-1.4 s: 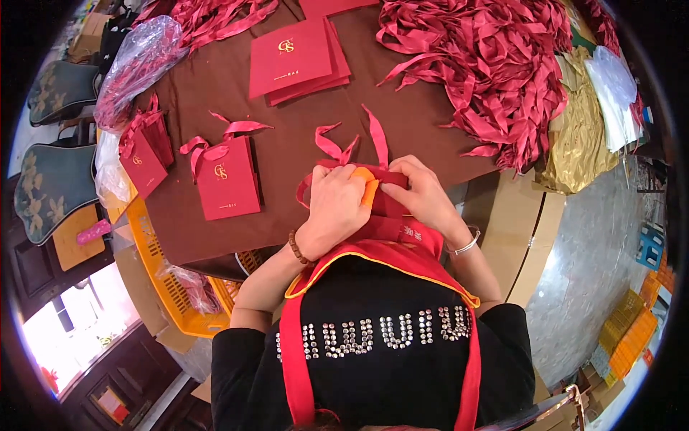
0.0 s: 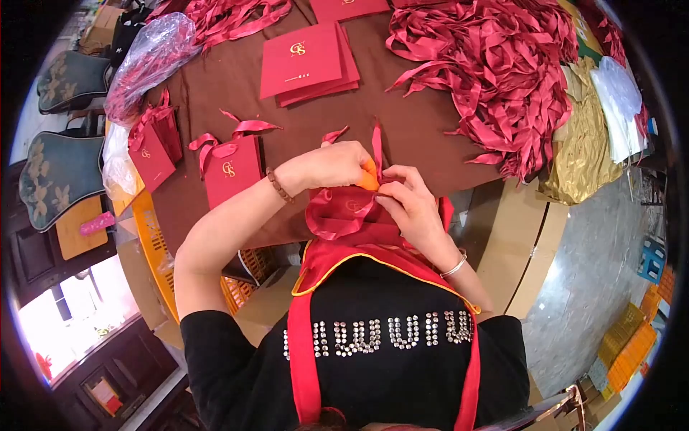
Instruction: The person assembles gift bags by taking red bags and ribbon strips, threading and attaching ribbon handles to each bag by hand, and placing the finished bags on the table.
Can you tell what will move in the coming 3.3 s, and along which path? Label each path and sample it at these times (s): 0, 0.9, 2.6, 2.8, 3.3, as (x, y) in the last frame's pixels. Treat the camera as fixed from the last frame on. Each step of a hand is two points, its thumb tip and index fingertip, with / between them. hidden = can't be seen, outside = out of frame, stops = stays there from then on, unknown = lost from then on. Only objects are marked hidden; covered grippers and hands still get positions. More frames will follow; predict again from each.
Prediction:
red gift bag with ribbon handles: (351, 212) (350, 208) (205, 182) (222, 183) (215, 178)
left hand: (368, 186)/(365, 186) (349, 135)/(347, 144) (212, 201)/(198, 171) (261, 181)/(251, 166) (269, 76)/(242, 60)
right hand: (381, 200)/(381, 193) (383, 202)/(382, 191) (378, 175)/(375, 164) (382, 180)/(379, 171) (376, 184)/(374, 176)

